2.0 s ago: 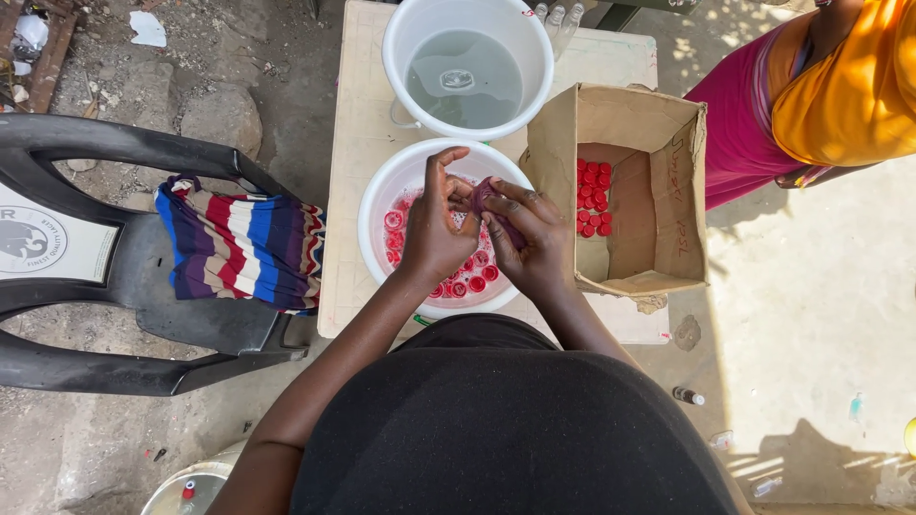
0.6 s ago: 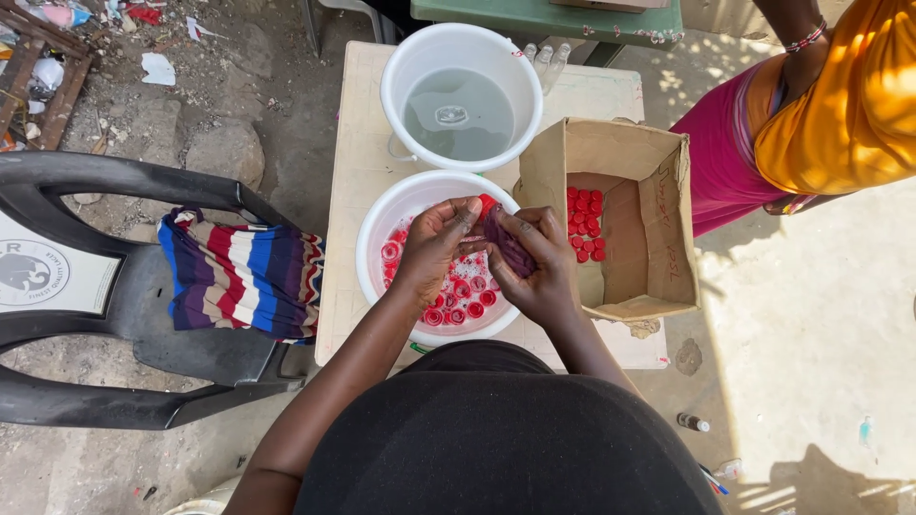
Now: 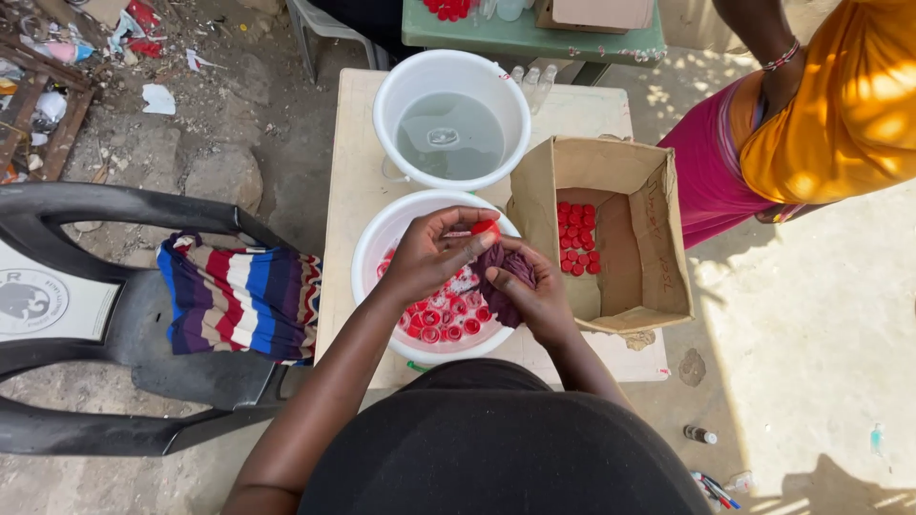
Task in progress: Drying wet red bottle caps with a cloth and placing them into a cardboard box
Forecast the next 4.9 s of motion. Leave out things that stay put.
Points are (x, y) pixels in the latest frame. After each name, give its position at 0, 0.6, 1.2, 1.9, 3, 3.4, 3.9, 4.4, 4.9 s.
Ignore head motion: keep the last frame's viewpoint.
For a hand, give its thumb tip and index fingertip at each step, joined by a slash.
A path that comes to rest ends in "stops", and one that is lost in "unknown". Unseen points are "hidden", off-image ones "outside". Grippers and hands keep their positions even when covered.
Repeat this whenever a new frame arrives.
dark purple cloth: (504, 282) (499, 287) (514, 273) (509, 289) (477, 265) (460, 270) (456, 264) (455, 258) (480, 246)
red bottle cap: (485, 229) (479, 235) (491, 260) (479, 257) (621, 205) hidden hidden hidden hidden
left hand: (495, 239)/(497, 216) (482, 243)/(478, 221) (494, 275)/(493, 247) (485, 270)/(475, 235) (500, 269)/(484, 257) (482, 272)/(466, 260) (481, 269)/(462, 255) (484, 265)/(463, 250) (503, 260)/(479, 238)
right hand: (489, 276)/(492, 247) (500, 258)/(485, 238) (506, 255)/(503, 250) (475, 279)/(484, 251) (617, 209)/(625, 196) (573, 229)/(584, 228) (564, 253)/(570, 245) (564, 245)/(576, 240) (543, 231)/(551, 192)

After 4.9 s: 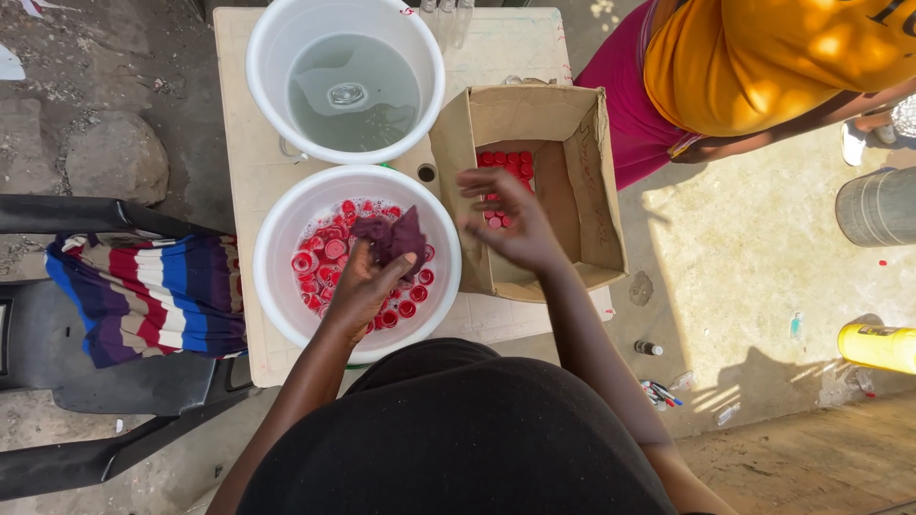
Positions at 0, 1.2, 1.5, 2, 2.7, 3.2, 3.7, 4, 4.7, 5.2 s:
dark purple cloth: (392, 240) (456, 284) (446, 280) (438, 280) (440, 297) (453, 322) (434, 265) (418, 263) (428, 289) (415, 249)
red bottle cap: hidden (373, 225) (380, 228) (388, 247) (410, 250) (435, 276) (383, 239) (386, 240) (394, 241) (397, 236)
left hand: (418, 257)/(393, 229) (378, 244)/(366, 225) (388, 248)/(376, 215) (383, 259)/(392, 233) (420, 277)/(410, 240) (441, 304)/(446, 263) (394, 259)/(371, 231) (406, 276)/(405, 249) (395, 258)/(383, 241) (406, 247)/(407, 223)
right hand: (456, 221)/(462, 173) (449, 261)/(447, 240) (434, 260)/(435, 237) (417, 264)/(425, 243) (409, 272)/(423, 251) (441, 284)/(424, 263) (420, 238)/(425, 201) (392, 252)/(390, 232) (404, 242)/(421, 265) (398, 223)/(402, 224)

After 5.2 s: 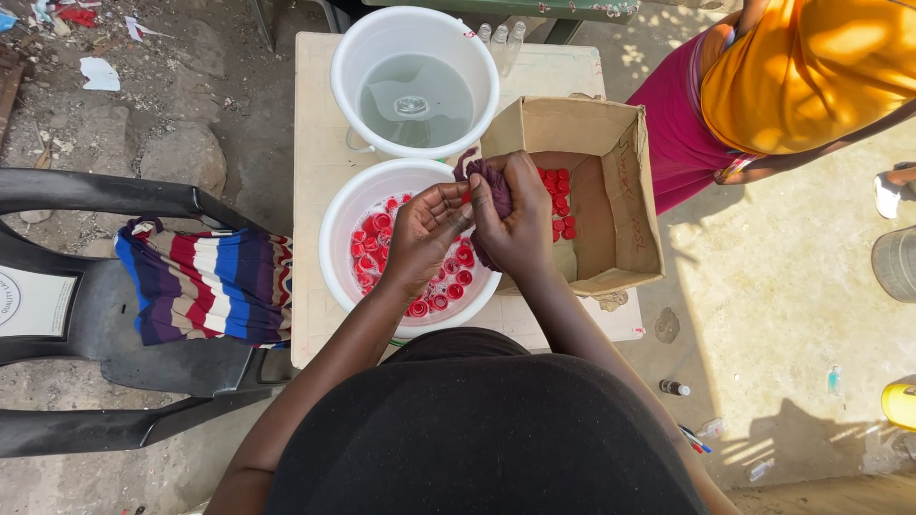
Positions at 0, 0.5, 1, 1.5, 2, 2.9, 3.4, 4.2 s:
dark purple cloth: (488, 200) (511, 230) (464, 238) (427, 242) (413, 234) (421, 224) (430, 223) (423, 245)
red bottle cap: (467, 197) (475, 192) (513, 182) hidden hidden hidden hidden hidden
left hand: (475, 207)/(475, 188) (453, 188)/(473, 190) (448, 213)/(463, 217) (418, 221)/(434, 226) (401, 219)/(422, 216) (410, 205)/(419, 211) (412, 210)/(415, 209) (413, 255)/(400, 244)
right hand: (476, 175)/(478, 178) (474, 210)/(479, 177) (506, 189)/(508, 173) (568, 208)/(572, 215) (565, 216)/(565, 220) (556, 216)/(562, 211) (558, 199)/(564, 202) (437, 266)/(432, 240)

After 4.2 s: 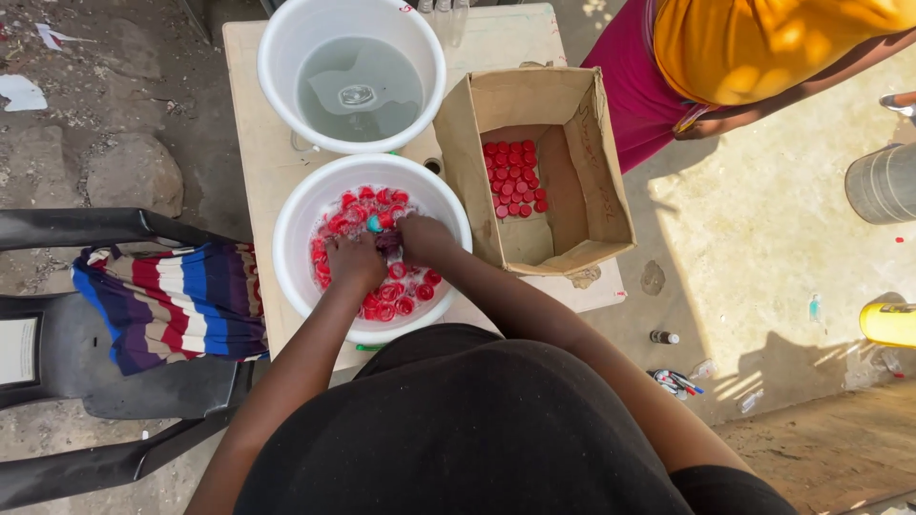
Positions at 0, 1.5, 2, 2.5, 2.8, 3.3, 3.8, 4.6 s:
dark purple cloth: (389, 243) (387, 231) (385, 221) (401, 252) (402, 264) (415, 245) (391, 210) (396, 225)
left hand: (380, 255)/(366, 245) (405, 235)/(400, 230) (415, 247)/(404, 217) (425, 275)/(421, 265) (404, 285)/(395, 276) (399, 259)/(402, 242) (365, 201)/(367, 196) (327, 185)/(318, 188)
right hand: (407, 262)/(399, 236) (427, 211)/(408, 202) (419, 219)/(428, 218) (396, 263)/(390, 245) (414, 280)/(401, 256) (401, 266)/(410, 242) (412, 230)/(401, 191) (433, 249)/(419, 223)

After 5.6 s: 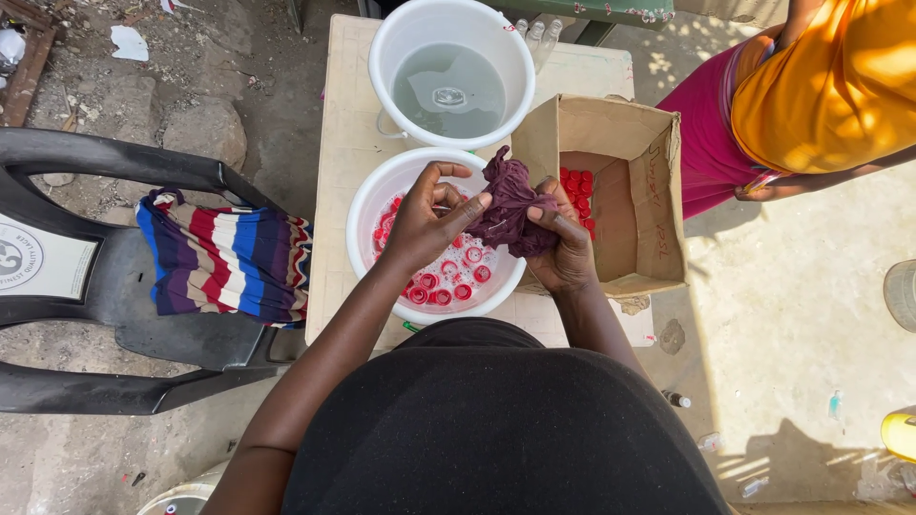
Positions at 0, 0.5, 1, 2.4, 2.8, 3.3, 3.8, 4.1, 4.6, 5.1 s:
dark purple cloth: (511, 207) (479, 219) (579, 204) (499, 239) (491, 241) (500, 261) (497, 246) (508, 248) (495, 252) (493, 284)
red bottle cap: hidden hidden hidden (485, 215) (485, 223) (486, 234) (481, 212) (496, 220) (485, 211) (486, 232)
left hand: (483, 201)/(470, 180) (454, 167)/(459, 166) (419, 214)/(425, 195) (489, 224)/(486, 200) (480, 238)/(485, 209) (488, 242)/(485, 214) (488, 217)/(483, 199) (502, 229)/(491, 213) (494, 213)/(485, 214) (490, 249)/(491, 221)
right hand: (528, 212)/(542, 202) (489, 232)/(488, 214) (627, 195)/(601, 164) (492, 221)/(496, 210) (482, 236)/(476, 231) (498, 223)/(492, 232) (494, 229)/(497, 219) (497, 224)/(516, 215) (479, 249)/(491, 220) (495, 258)/(481, 234)

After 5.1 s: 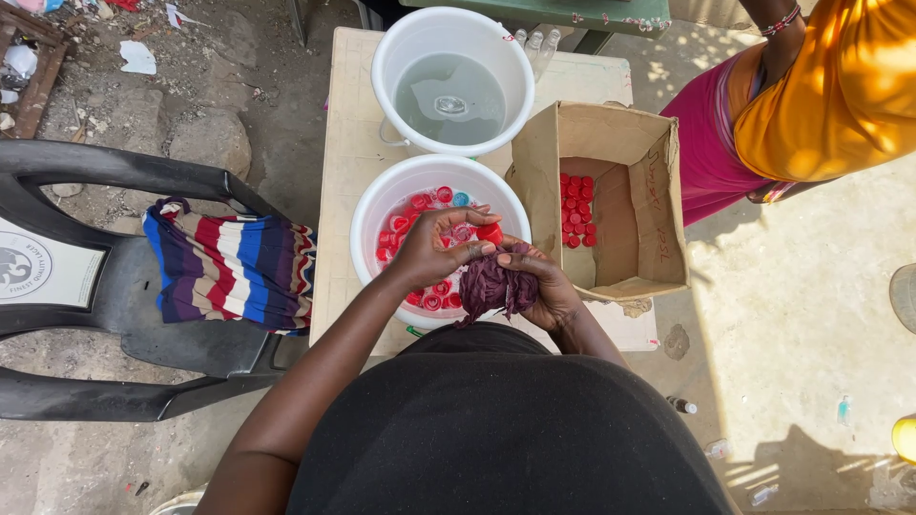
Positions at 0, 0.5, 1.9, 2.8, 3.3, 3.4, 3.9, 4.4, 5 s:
dark purple cloth: (497, 285) (517, 244) (453, 250) (476, 234) (468, 225) (467, 225) (527, 233) (508, 279) (516, 264)
red bottle cap: (490, 233) (476, 181) hidden hidden hidden hidden hidden hidden hidden
left hand: (493, 249)/(495, 222) (467, 184)/(490, 162) (449, 221)/(468, 226) (472, 209)/(483, 209) (462, 199)/(467, 199) (459, 200)/(464, 198) (494, 212)/(488, 193) (461, 248)/(456, 227) (461, 234)/(474, 228)
right hand: (498, 259)/(485, 236) (537, 217)/(534, 216) (581, 196)/(585, 194) (523, 222)/(530, 227) (577, 168)/(580, 176) (606, 149)/(602, 156) (512, 240)/(511, 212) (500, 283)/(494, 261) (507, 248)/(517, 239)

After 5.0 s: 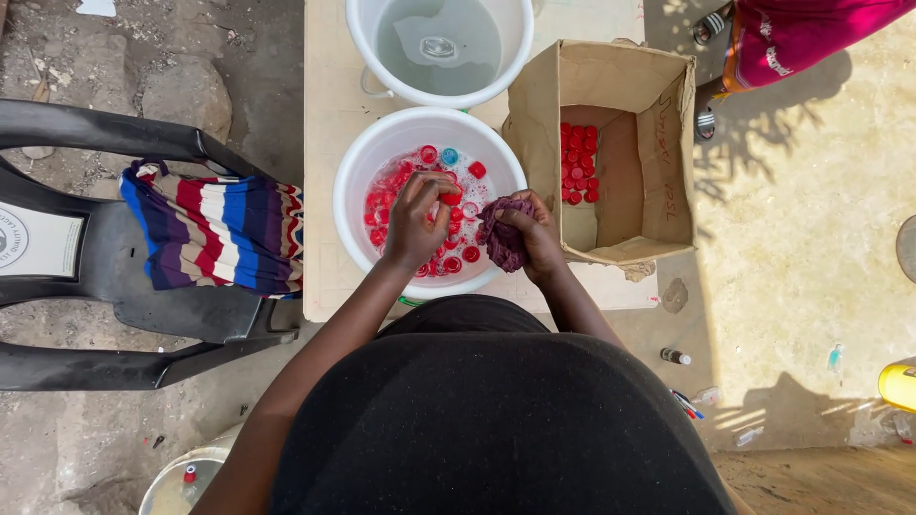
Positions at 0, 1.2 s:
dark purple cloth: (504, 232) (477, 222)
left hand: (445, 200)/(458, 194) (474, 232)/(462, 219)
right hand: (494, 215)/(506, 205) (470, 197)/(474, 220)

